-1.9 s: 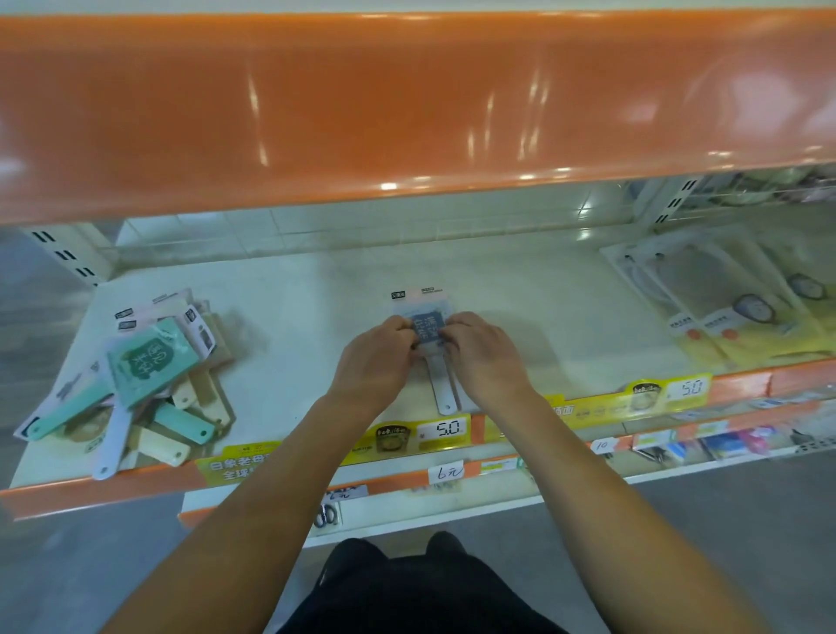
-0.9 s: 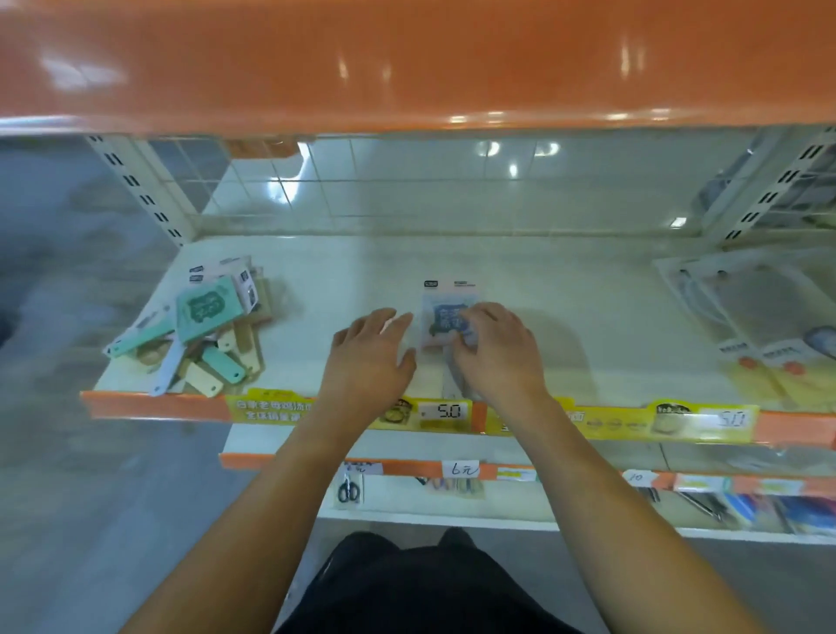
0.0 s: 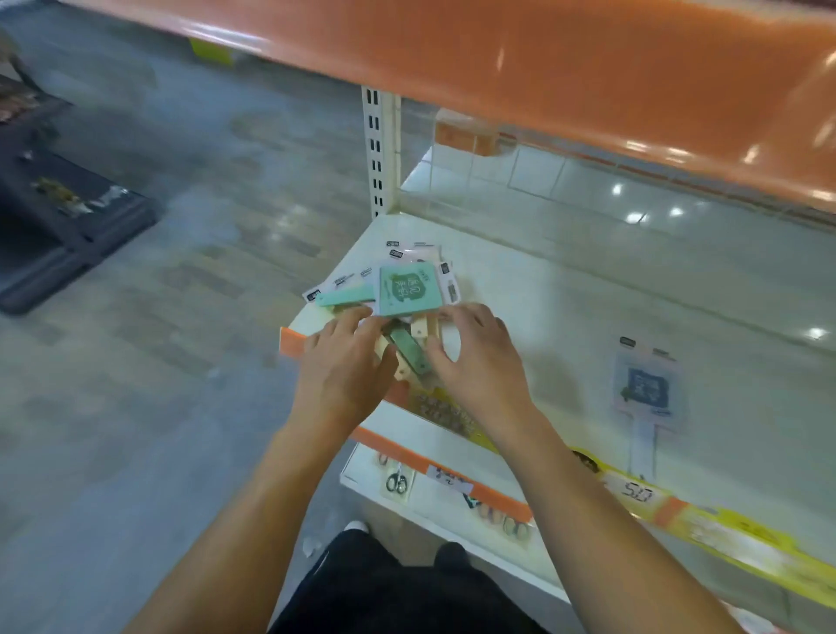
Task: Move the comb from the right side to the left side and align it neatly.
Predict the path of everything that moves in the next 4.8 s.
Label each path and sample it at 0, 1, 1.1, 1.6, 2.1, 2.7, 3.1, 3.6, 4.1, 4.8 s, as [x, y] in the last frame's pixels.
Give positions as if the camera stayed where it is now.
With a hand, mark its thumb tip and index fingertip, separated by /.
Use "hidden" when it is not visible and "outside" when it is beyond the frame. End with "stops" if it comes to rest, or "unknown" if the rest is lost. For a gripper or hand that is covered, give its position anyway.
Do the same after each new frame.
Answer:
green packaged paddle-shaped comb: [400, 289] [394, 286] [394, 288] [404, 288] [503, 323] [609, 372] [622, 388] [619, 371] [599, 351] [572, 365]
left hand: [389, 344]/[382, 326] [350, 292]/[350, 272] [349, 294]/[349, 273] [357, 294]/[353, 269] [434, 310]/[441, 280] [563, 371]/[574, 334] [590, 390]/[584, 381] [598, 407]/[580, 398] [585, 380]/[568, 369] [563, 387]/[593, 328]
right hand: [433, 336]/[441, 310] [371, 301]/[393, 246] [370, 306]/[391, 252] [373, 303]/[404, 254] [470, 330]/[517, 289] [582, 383]/[635, 336] [608, 407]/[643, 350] [612, 404]/[662, 354] [594, 384]/[619, 335] [585, 394]/[598, 327]

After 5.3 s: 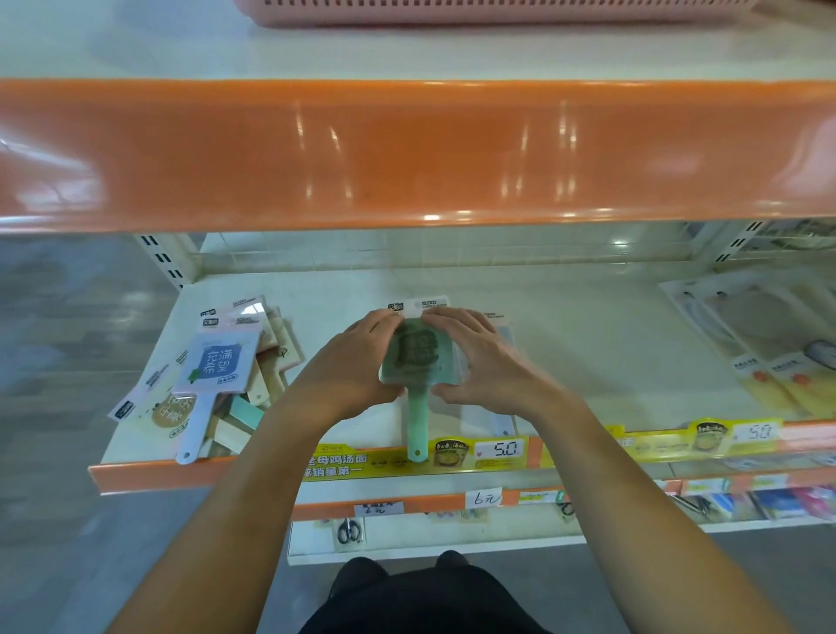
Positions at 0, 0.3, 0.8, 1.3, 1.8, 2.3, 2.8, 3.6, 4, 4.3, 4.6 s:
blue packaged paddle-shaped comb: [500, 340] [500, 340] [500, 340] [500, 340] [500, 340] [500, 340] [500, 340] [500, 351] [531, 353] stops
green packaged paddle-shaped comb: [417, 356] [422, 352] [424, 355] [423, 350] [426, 342] [424, 348] [423, 357] [427, 352] [451, 352] [452, 354] [458, 356]
left hand: [408, 384]/[404, 310] [420, 379]/[400, 301] [426, 381]/[408, 304] [423, 374]/[408, 304] [412, 366]/[407, 300] [379, 360]/[372, 322] [398, 366]/[394, 329] [445, 370]/[446, 347] [480, 376]/[472, 346] [484, 378]/[473, 347] [492, 383]/[473, 341]
right hand: [431, 386]/[425, 312] [434, 369]/[433, 311] [412, 398]/[434, 321] [409, 387]/[438, 311] [413, 371]/[442, 308] [407, 374]/[444, 317] [413, 371]/[435, 328] [474, 365]/[470, 350] [501, 366]/[497, 349] [499, 368]/[497, 347] [505, 363]/[496, 342]

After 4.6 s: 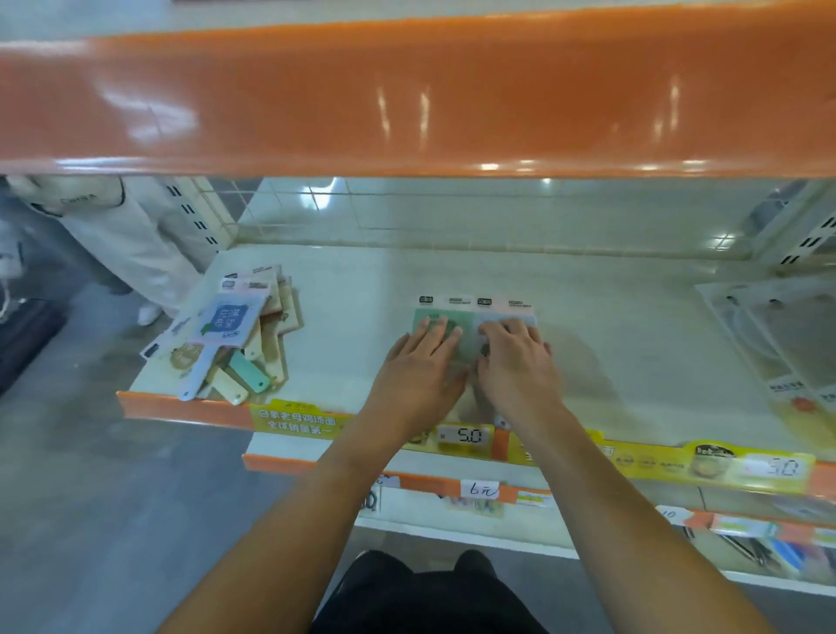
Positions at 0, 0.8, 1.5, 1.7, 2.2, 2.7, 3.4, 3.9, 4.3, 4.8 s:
blue packaged paddle-shaped comb: [225, 324] [225, 324] [212, 322] [212, 320] [243, 310] [342, 315] [359, 333] [353, 332] [360, 327] [361, 329]
left hand: [463, 367]/[453, 324] [186, 375]/[178, 352] [114, 345]/[134, 335] [123, 344]/[134, 333] [171, 332]/[169, 304] [268, 320]/[270, 295] [289, 324]/[290, 300] [338, 323]/[338, 299] [388, 342]/[380, 322] [386, 346]/[381, 324]
right hand: [485, 350]/[481, 329] [233, 347]/[240, 322] [171, 328]/[214, 299] [175, 331]/[211, 306] [192, 314]/[236, 286] [296, 319]/[333, 291] [315, 339]/[348, 309] [374, 322]/[392, 298] [449, 336]/[464, 320] [452, 344]/[462, 334]

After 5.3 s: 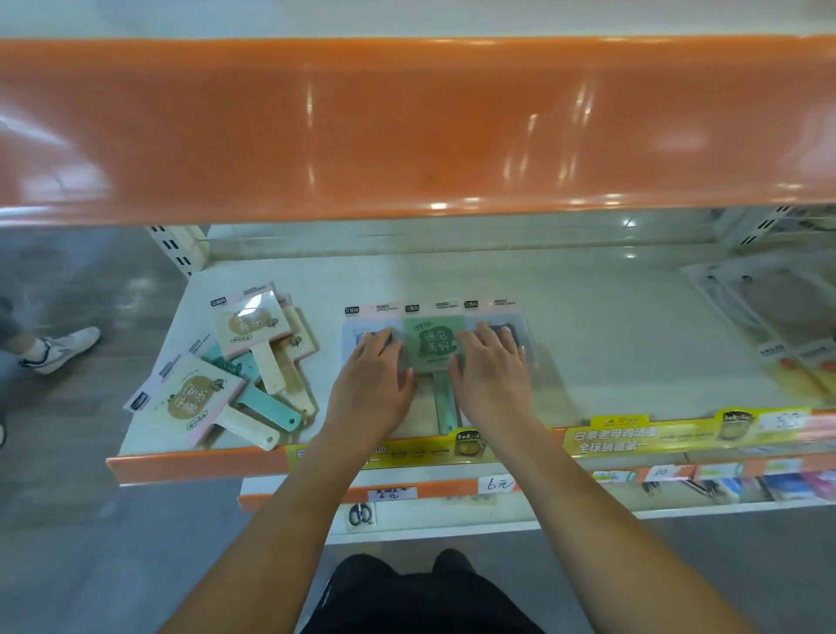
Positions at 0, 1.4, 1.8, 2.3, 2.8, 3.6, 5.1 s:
cream packaged paddle-shaped comb: [253, 327] [258, 325] [258, 326] [258, 322] [288, 320] [489, 325] [497, 335]
left hand: [413, 365]/[399, 333] [217, 389]/[205, 374] [185, 386]/[168, 367] [165, 388]/[159, 357] [209, 378]/[205, 354] [432, 360]/[426, 330] [481, 361]/[479, 335]
right hand: [456, 354]/[460, 340] [259, 343]/[268, 311] [212, 357]/[231, 319] [209, 350]/[228, 322] [237, 342]/[259, 318] [469, 341]/[479, 324] [525, 356]/[521, 342]

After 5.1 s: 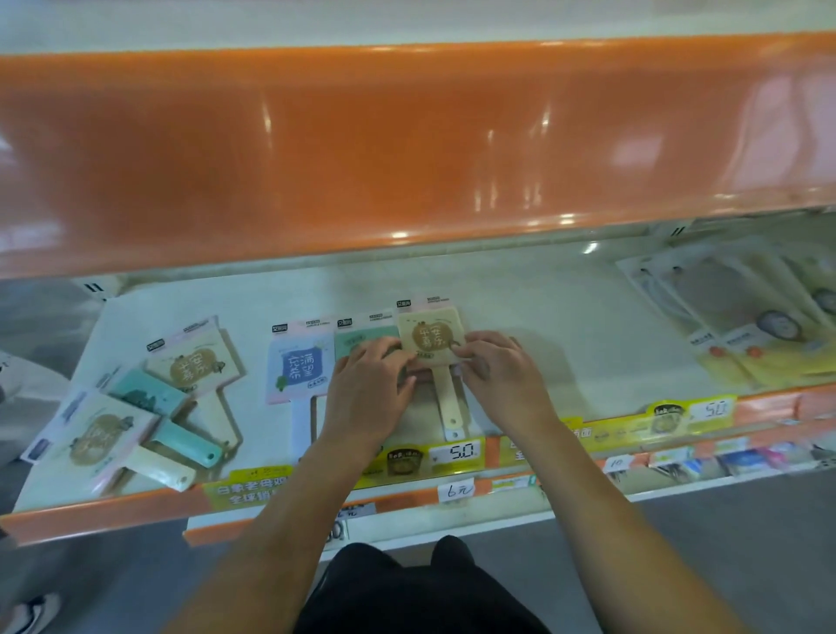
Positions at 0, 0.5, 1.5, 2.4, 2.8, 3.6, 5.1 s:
cream packaged paddle-shaped comb: [102, 442] [102, 442] [102, 442] [88, 451] [106, 444] [276, 370] [372, 357]
left hand: [414, 374]/[412, 346] [411, 378]/[411, 361] [333, 415]/[307, 386] outside outside [185, 413]/[178, 383] [375, 363]/[367, 335]
right hand: [460, 364]/[456, 350] [463, 374]/[459, 364] [359, 400]/[357, 370] [53, 477]/[55, 438] [53, 491]/[55, 441] [227, 391]/[251, 348] [424, 357]/[421, 341]

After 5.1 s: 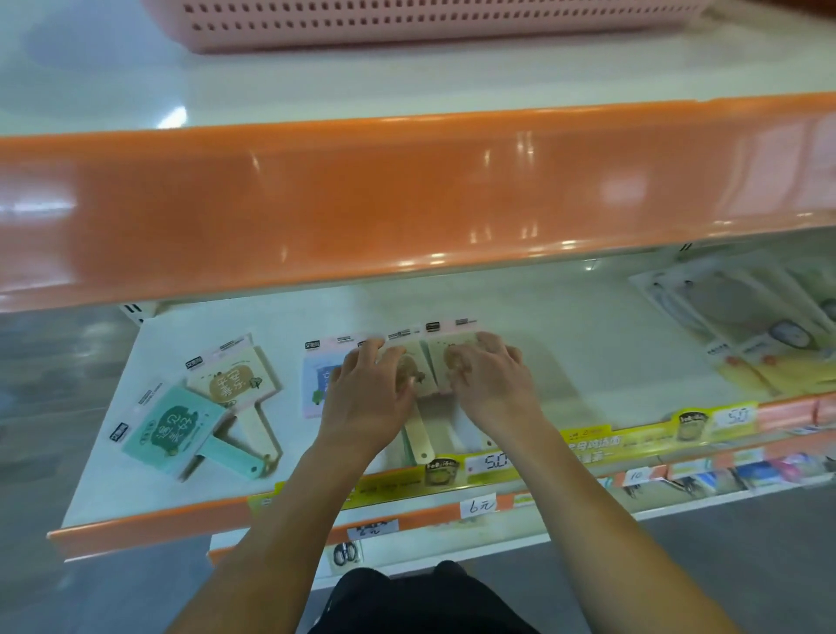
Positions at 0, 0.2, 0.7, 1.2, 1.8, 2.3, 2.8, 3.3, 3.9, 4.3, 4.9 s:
green packaged paddle-shaped comb: [176, 430] [176, 430] [176, 430] [176, 430] [176, 430] [176, 430] [171, 432] [165, 432] [283, 370] [321, 379] [323, 382]
left hand: [409, 376]/[399, 350] [422, 378]/[416, 364] [423, 375]/[418, 354] [425, 378]/[421, 355] [374, 378]/[371, 345] [134, 464]/[126, 441] [77, 474]/[77, 449] [79, 462]/[75, 437] [192, 420]/[184, 393] [221, 399]/[220, 379] [271, 388]/[266, 372]
right hand: [455, 369]/[450, 355] [455, 372]/[449, 358] [455, 372]/[449, 358] [454, 371]/[451, 353] [410, 363]/[409, 329] [193, 442]/[196, 398] [129, 477]/[146, 420] [129, 478]/[135, 426] [233, 388]/[265, 353] [275, 389]/[310, 365] [290, 386]/[307, 361]

